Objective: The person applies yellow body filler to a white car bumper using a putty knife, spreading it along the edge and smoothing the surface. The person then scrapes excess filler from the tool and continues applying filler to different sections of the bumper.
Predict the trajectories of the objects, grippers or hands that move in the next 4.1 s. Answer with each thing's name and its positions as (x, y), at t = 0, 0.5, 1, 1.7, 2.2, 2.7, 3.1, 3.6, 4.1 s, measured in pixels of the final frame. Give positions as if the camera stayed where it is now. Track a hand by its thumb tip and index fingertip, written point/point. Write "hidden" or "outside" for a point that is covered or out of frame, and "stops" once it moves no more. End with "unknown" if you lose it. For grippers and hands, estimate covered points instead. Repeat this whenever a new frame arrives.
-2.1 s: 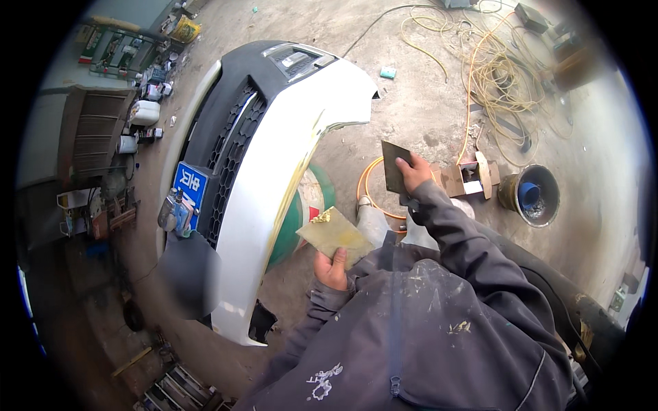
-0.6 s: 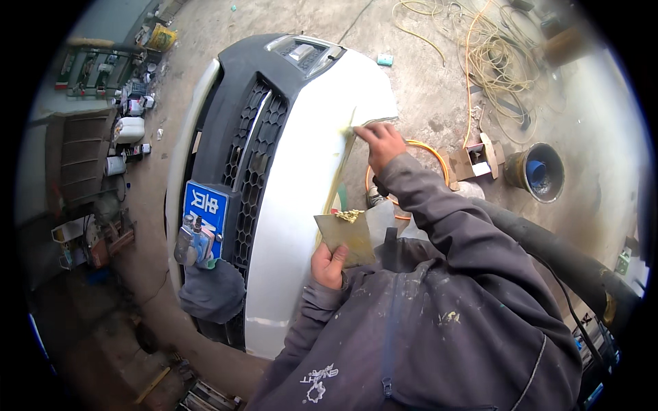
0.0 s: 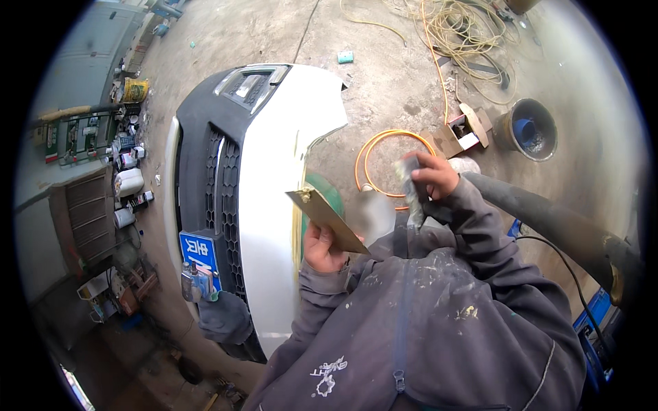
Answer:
yellowish filler scraper: (326, 219) (427, 173) (473, 157) (458, 160) (437, 131) outside outside outside outside
dark metal scraper: (413, 185) (471, 192) (492, 151) (517, 124) (489, 95) (441, 31) outside outside outside
left hand: (331, 228)/(340, 211) (431, 182)/(433, 178) (476, 183)/(468, 174) (458, 173)/(453, 152) (446, 133)/(447, 118) outside outside outside outside
right hand: (414, 179)/(394, 166) (468, 176)/(447, 169) (494, 142)/(487, 133) (518, 118)/(520, 111) (494, 90)/(492, 82) (440, 37)/(428, 13) outside outside outside

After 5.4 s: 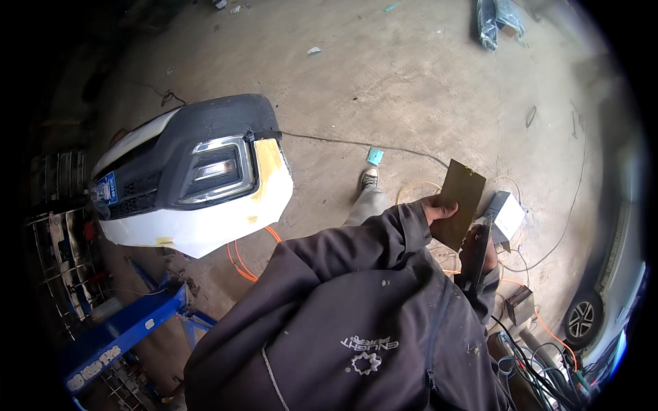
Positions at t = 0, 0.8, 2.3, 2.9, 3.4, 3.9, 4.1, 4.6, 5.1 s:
yellowish filler scraper: (458, 204) (475, 101) (554, 42) (579, 33) (583, 44) (590, 57) (587, 58) stops
dark metal scraper: (479, 250) (514, 84) (582, 44) (591, 60) (593, 54) (606, 63) (600, 60) (590, 63) (597, 71)
left hand: (454, 206)/(463, 205) (475, 95)/(477, 101) (558, 40)/(555, 45) (583, 34)/(581, 38) (585, 42)/(583, 45) (594, 57)/(593, 66) (591, 58)/(590, 66) (588, 54)/(586, 62) (588, 59)/(586, 67)
right hand: (485, 235)/(471, 229) (527, 93)/(523, 80) (579, 47)/(580, 36) (591, 61)/(592, 58) (594, 59)/(594, 50) unknown

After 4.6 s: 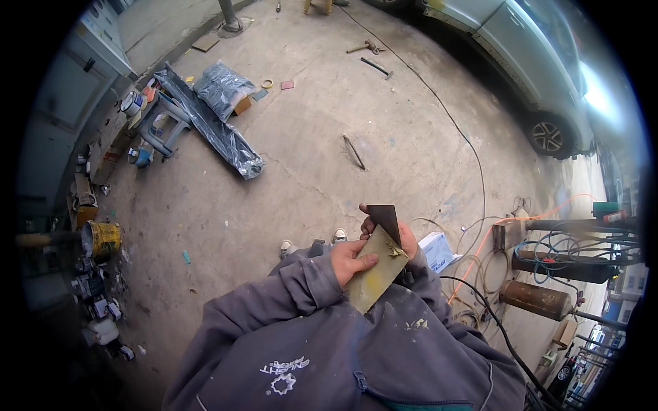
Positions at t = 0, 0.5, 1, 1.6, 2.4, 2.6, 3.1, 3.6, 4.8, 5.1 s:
yellowish filler scraper: (376, 269) (378, 279) (365, 271) (357, 274) (296, 223) (311, 237) (266, 214) (289, 222) (299, 229) (245, 222)
dark metal scraper: (385, 221) (403, 206) (398, 201) (359, 209) (370, 193) (345, 191) (318, 236) (329, 220) (406, 210) (335, 193)
left hand: (376, 253)/(382, 250) (383, 263)/(390, 264) (368, 256)/(381, 253) (360, 258)/(372, 255) (292, 214)/(301, 207) (306, 226)/(308, 218) (257, 203)/(264, 197) (293, 225)/(287, 206) (291, 223)/(300, 212) (246, 223)/(258, 206)
right hand: (388, 220)/(362, 209) (407, 188)/(379, 173) (396, 185)/(369, 182) (359, 208)/(338, 196) (374, 196)/(369, 183) (355, 204)/(345, 182) (328, 238)/(315, 227) (330, 214)/(330, 204) (406, 203)/(409, 197) (348, 197)/(348, 181)

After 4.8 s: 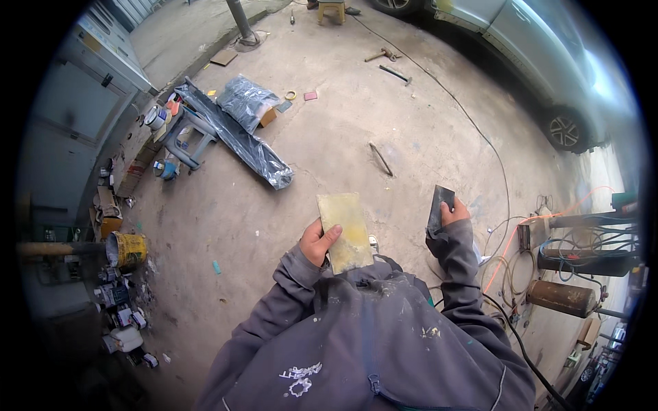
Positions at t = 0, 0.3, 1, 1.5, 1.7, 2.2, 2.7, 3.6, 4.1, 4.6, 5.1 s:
yellowish filler scraper: (345, 231) (294, 227) (236, 248) (223, 154) (236, 123) (210, 130) (156, 152) (111, 197) (98, 180) (86, 187) (70, 200)
dark metal scraper: (440, 211) (377, 196) (255, 247) (214, 201) (193, 175) (197, 155) (153, 186) (113, 218) (86, 181) (76, 195) (62, 201)
left hand: (338, 225)/(345, 216) (296, 227)/(305, 211) (218, 235)/(233, 224) (213, 202)/(218, 187) (191, 174)/(197, 158) (206, 154)/(208, 144) (154, 185)/(156, 174) (111, 215)/(118, 206) (79, 182)/(92, 178) (68, 199)/(81, 186) (56, 205)/(66, 195)
right hand: (439, 204)/(441, 198) (391, 199)/(389, 184) (255, 229)/(253, 233) (229, 148)/(230, 137) (230, 115)/(233, 101) (206, 135)/(214, 115) (153, 156)/(158, 140) (109, 196)/(112, 181) (96, 182)/(100, 172) (84, 190)/(87, 178) (69, 199)/(71, 190)

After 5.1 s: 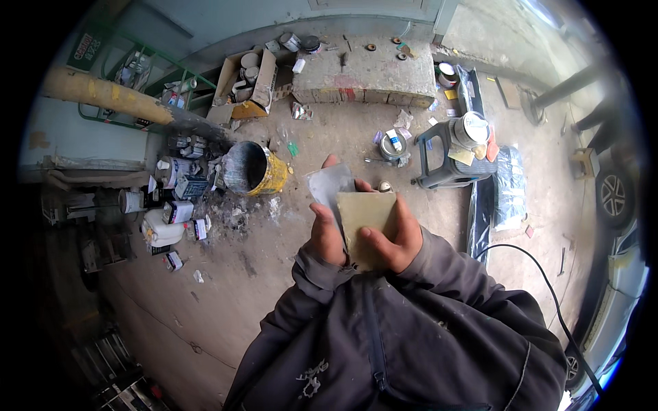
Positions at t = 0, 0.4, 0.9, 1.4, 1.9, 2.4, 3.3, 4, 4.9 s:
yellowish filler scraper: (367, 228) (351, 107) (380, 38) (416, 30) (438, 58) (406, 57) (367, 71) (366, 110) (383, 111)
dark metal scraper: (330, 193) (323, 59) (349, 8) (383, 21) (422, 47) (440, 49) (379, 52) (379, 45) (406, 89)
left hand: (307, 205)/(334, 160) (305, 55)/(326, 50) (350, 0)/(358, 6) (380, 20)/(403, 30) (410, 48)/(447, 50) (443, 43)/(450, 62) (363, 46)/(370, 59) (385, 42)/(379, 55) (398, 76)/(406, 85)
right hand: (369, 226)/(382, 193) (354, 108)/(365, 81) (381, 33)/(399, 31) (421, 23)/(439, 34) (446, 47)/(454, 65) (417, 56)/(428, 77) (374, 71)/(373, 94) (350, 116)/(365, 126) (377, 115)/(388, 127)

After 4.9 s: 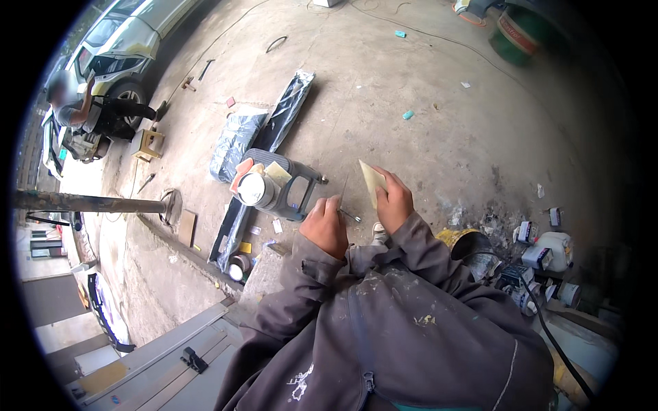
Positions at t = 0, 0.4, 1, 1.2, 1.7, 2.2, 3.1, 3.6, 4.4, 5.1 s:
yellowish filler scraper: (372, 187) (379, 204) (311, 234) (295, 242) (294, 232) (285, 229) (287, 241) (278, 227) (304, 256) (357, 273)
dark metal scraper: (342, 195) (314, 214) (383, 196) (393, 200) (361, 241) (299, 237) (324, 195) (289, 262) (345, 176) (334, 211)
left hand: (340, 213)/(340, 199) (308, 213)/(297, 183) (303, 231)/(301, 216) (291, 237)/(296, 215) (267, 223)/(290, 200) (286, 234)/(279, 200) (267, 227)/(279, 216) (273, 251)/(278, 200) (286, 238)/(303, 236) (356, 253)/(371, 246)
right hand: (379, 186)/(377, 169) (386, 188)/(377, 188) (386, 184)/(383, 175) (382, 184)/(366, 195) (359, 230)/(347, 238) (300, 244)/(288, 226) (328, 178)/(318, 163) (297, 262)/(275, 246) (344, 151)/(333, 154) (323, 192)/(304, 204)

